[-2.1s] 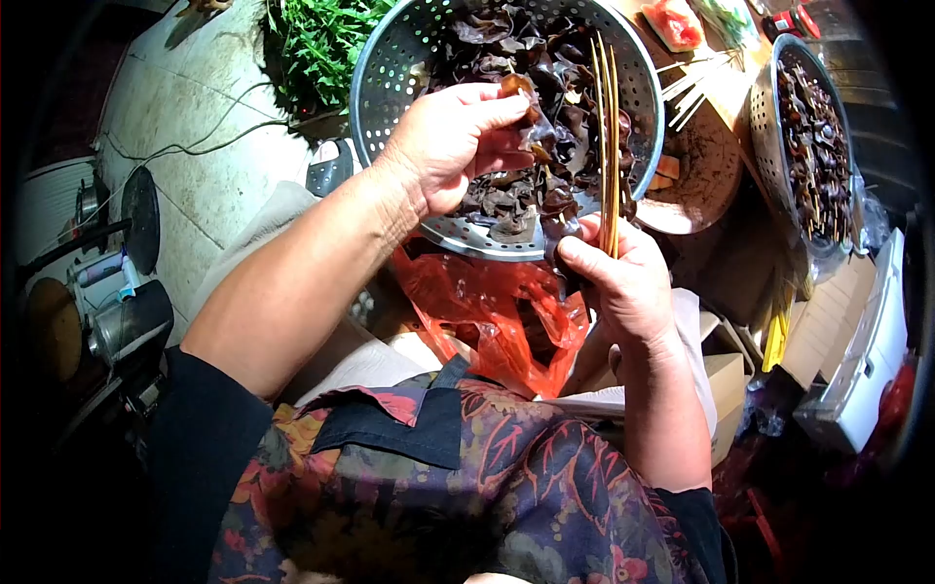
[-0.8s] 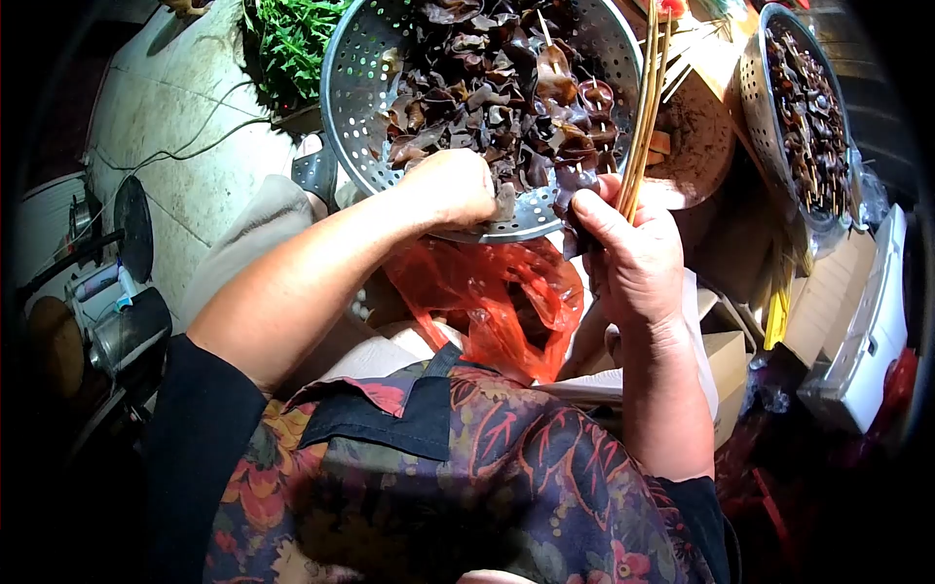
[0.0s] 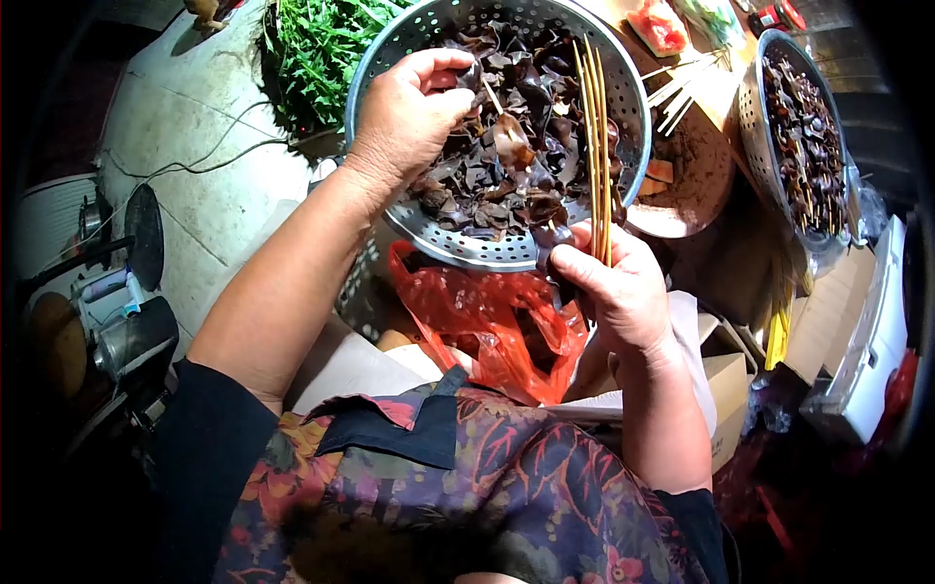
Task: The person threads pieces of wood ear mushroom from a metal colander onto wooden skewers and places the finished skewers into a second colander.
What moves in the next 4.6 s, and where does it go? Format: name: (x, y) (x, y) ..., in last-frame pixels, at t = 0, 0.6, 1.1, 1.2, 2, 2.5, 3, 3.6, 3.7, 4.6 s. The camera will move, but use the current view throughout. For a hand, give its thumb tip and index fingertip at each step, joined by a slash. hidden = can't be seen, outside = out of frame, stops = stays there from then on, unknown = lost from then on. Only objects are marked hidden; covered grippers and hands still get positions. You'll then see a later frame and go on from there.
bunch of wooden skewers: (599, 168) (586, 171) (592, 169) (592, 169) (589, 171) (590, 172) (588, 171) stops
wooden skewer with mushrooms: (532, 187) (520, 192) (521, 192) (522, 192) (520, 191) (517, 189) (516, 190) (515, 193) stops
light brown wood ear piece: (510, 140) (495, 152) (499, 152) (501, 152) (499, 151) (497, 151) (498, 152) (500, 158) stops
dark wood ear piece: (467, 76) (452, 67) (482, 76) (484, 75) (483, 102) (483, 86) (481, 102) (478, 100) (478, 101) (476, 114)
left hand: (470, 95)/(475, 71) (460, 90)/(451, 46) (475, 100)/(485, 51) (480, 98)/(488, 50) (467, 89)/(468, 79) (479, 91)/(477, 66) (467, 78)/(476, 74) (465, 87)/(459, 71) (466, 85)/(460, 70) (463, 83)/(471, 90)
right hand: (563, 251)/(562, 240) (550, 260)/(553, 255) (554, 256)/(557, 251) (555, 256)/(558, 251) (546, 257)/(548, 247) stops

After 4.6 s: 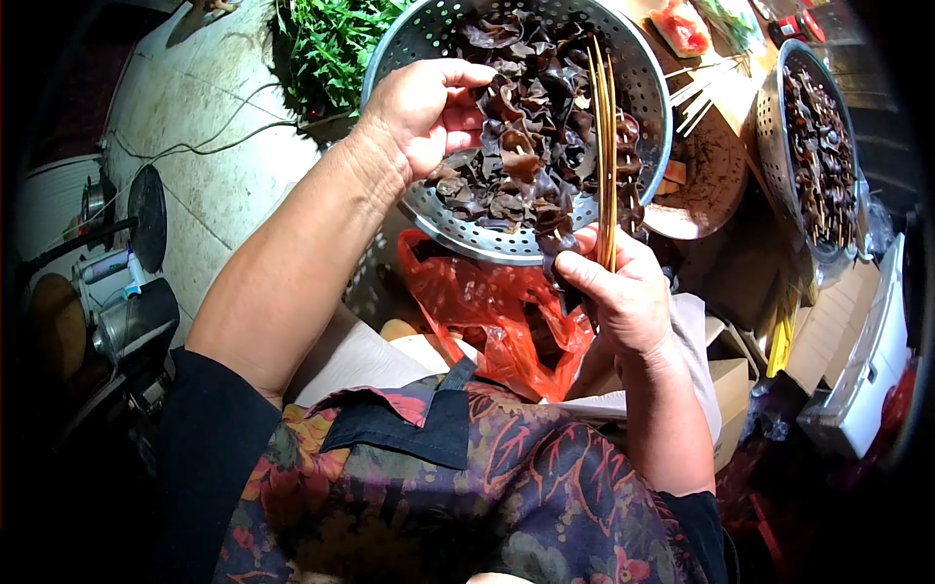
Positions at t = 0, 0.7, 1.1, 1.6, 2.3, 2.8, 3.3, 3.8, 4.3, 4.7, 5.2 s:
bunch of wooden skewers: (606, 171) (618, 163) (619, 163) (696, 169) (691, 183) (674, 182) (679, 168) (613, 156) (577, 156) stops
wooden skewer with mushrooms: (539, 190) (557, 170) (561, 170) (636, 161) (629, 170) stops
wooden skewer with mushrooms: hidden hidden hidden hidden hidden hidden hidden hidden (551, 146) (531, 163) (533, 163)
light brown wood ear piece: (519, 153) (544, 140) (553, 143) (635, 131) hidden hidden hidden hidden hidden hidden hidden
dark wood ear piece: (500, 102) (531, 93) (542, 94) (632, 89) hidden hidden hidden hidden hidden hidden hidden
large dark wood ear piece: hidden hidden hidden hidden hidden hidden hidden (529, 101) (502, 90) (473, 56) (484, 56)
left hand: (488, 70)/(496, 78) (532, 118)/(536, 120) (546, 130)/(543, 125) (524, 87)/(510, 80) (549, 197)/(564, 170) (546, 182)/(550, 165) (577, 176)/(571, 176) (528, 105)/(527, 109) (492, 94)/(512, 81) (478, 66)/(478, 43) (491, 77)/(494, 41)
right hand: (566, 256)/(571, 251) (574, 246)/(573, 234) (572, 240)/(574, 236) (645, 223)/(644, 219) (679, 233)/(672, 227) (673, 233)/(669, 227) (666, 225)/(661, 221) (613, 222)/(588, 221) (572, 218)/(553, 195) (558, 232)/(541, 203) (560, 234)/(541, 206)

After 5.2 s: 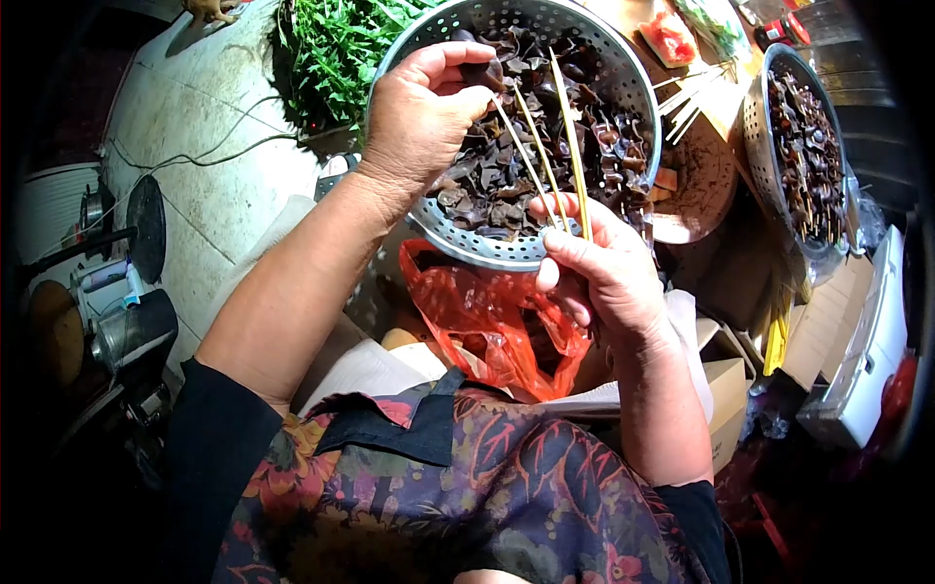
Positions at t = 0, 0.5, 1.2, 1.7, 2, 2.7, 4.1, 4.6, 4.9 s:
bunch of wooden skewers: (574, 161) (581, 158) (580, 156) (580, 157) hidden hidden (579, 158) (598, 163) (595, 157)
wooden skewer with mushrooms: (532, 172) (534, 174) (534, 175) (536, 176) hidden hidden (535, 161) (530, 148) (545, 157)
large dark wood ear piece: (485, 73) (499, 102) (491, 87) (503, 105) (510, 120) (496, 118) (517, 124) (532, 152) (555, 182)
left hand: (492, 93)/(494, 59) (503, 116)/(509, 104) (483, 85)/(476, 64) (494, 102)/(490, 78) (506, 120)/(496, 90) (476, 91)/(477, 51) (506, 102)/(509, 91) (526, 136)/(528, 124) (545, 162)/(540, 146)

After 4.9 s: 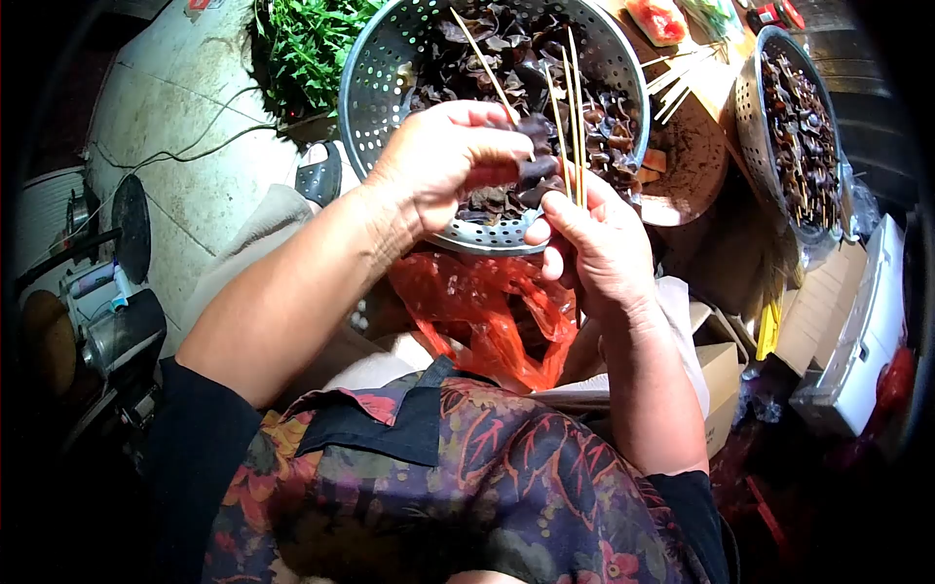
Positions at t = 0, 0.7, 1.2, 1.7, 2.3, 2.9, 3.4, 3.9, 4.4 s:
bunch of wooden skewers: (577, 134) (593, 124) (570, 141) (579, 141) (577, 139) (593, 133) (633, 127) stops
wooden skewer with mushrooms: (523, 134) (514, 135) (524, 149) (530, 152) (528, 148) (542, 148) (576, 139) stops
large dark wood ear piece: (535, 161) (519, 159) (529, 185) (535, 193) (533, 187) (544, 186) (574, 179) (577, 187) (572, 189)
left hand: (524, 140)/(518, 124) (507, 119)/(511, 100) (527, 149)/(522, 125) (531, 164)/(531, 141) (530, 150)/(531, 133) (528, 165)/(541, 125) (444, 124)/(447, 118) (477, 163)/(468, 156) (422, 132)/(421, 112)
right hand: (553, 196)/(543, 171) (577, 183)/(561, 175) (535, 205)/(523, 207) (537, 212)/(525, 213) (536, 215)/(523, 216) (549, 198)/(549, 202) (582, 194)/(570, 183) (587, 199)/(575, 193) (582, 197)/(575, 197)

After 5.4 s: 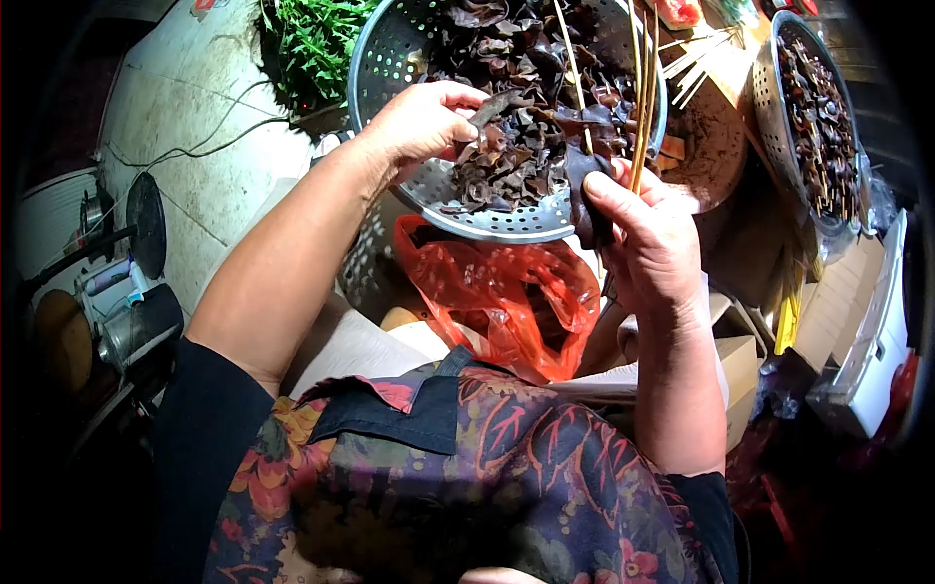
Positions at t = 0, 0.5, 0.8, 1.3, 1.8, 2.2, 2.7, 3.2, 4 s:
bunch of wooden skewers: (644, 108) (652, 114) (649, 113) (641, 118) (593, 128) (595, 130) (598, 129) (590, 138) (598, 131)
wooden skewer with mushrooms: (583, 114) (592, 116) (590, 117) (580, 122) (526, 152) (527, 154) (532, 155) (527, 161) (535, 152)
large dark wood ear piece: (586, 166) (594, 168) (591, 169) (587, 177) (548, 204) (549, 206) (554, 208) (549, 211) (555, 205)
brown wood ear piece: hidden hidden hidden (489, 100) (454, 30) (438, 20) (466, 45) (458, 54) (487, 69)
left hand: (478, 138)/(493, 110) (457, 118)/(463, 101) (489, 166)/(488, 149) (483, 81)/(485, 84) (446, 28)/(457, 27) (453, 40)/(453, 26) (467, 64)/(475, 42) (446, 37)/(452, 41) (481, 58)/(482, 49)
right hand: (595, 176)/(587, 173) (606, 179)/(596, 175) (602, 177)/(593, 174) (598, 191)/(591, 190) (561, 217)/(549, 205) (563, 223)/(550, 211) stops

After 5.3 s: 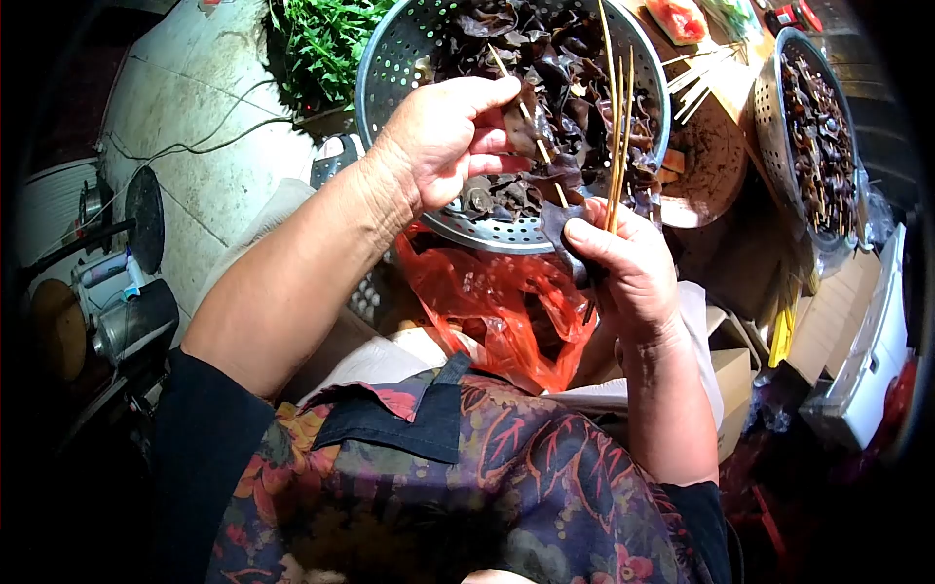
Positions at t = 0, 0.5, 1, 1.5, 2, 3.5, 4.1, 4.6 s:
bunch of wooden skewers: (619, 142) (635, 134) (639, 136) (644, 132) (614, 149) (607, 150) (604, 153) (598, 155)
wooden skewer with mushrooms: (548, 161) (562, 147) (570, 146) (575, 143) (547, 165) (543, 171) stops
large dark wood ear piece: (562, 216) (575, 201) (580, 203) (584, 198) (567, 220) (563, 224) stops
brown wood ear piece: (522, 123) (542, 118) (552, 117) (557, 114) (524, 139) (521, 145) stops
small brown wood ear piece: hidden hidden hidden (508, 101) (482, 69) (492, 59) (496, 78) (486, 76)
left hand: (510, 85)/(523, 101) (512, 68)/(522, 90) (473, 202)/(476, 178) (488, 99)/(496, 95) (474, 52)/(479, 52) (484, 60)/(491, 41) (477, 61)/(495, 67) (475, 59)/(466, 41)
right hand: (576, 227)/(568, 219) (591, 210)/(581, 208) (592, 208)/(587, 204) (599, 209)/(592, 208) (586, 236)/(577, 226) (576, 239)/(569, 226) (571, 236)/(561, 224) (568, 236)/(558, 224)

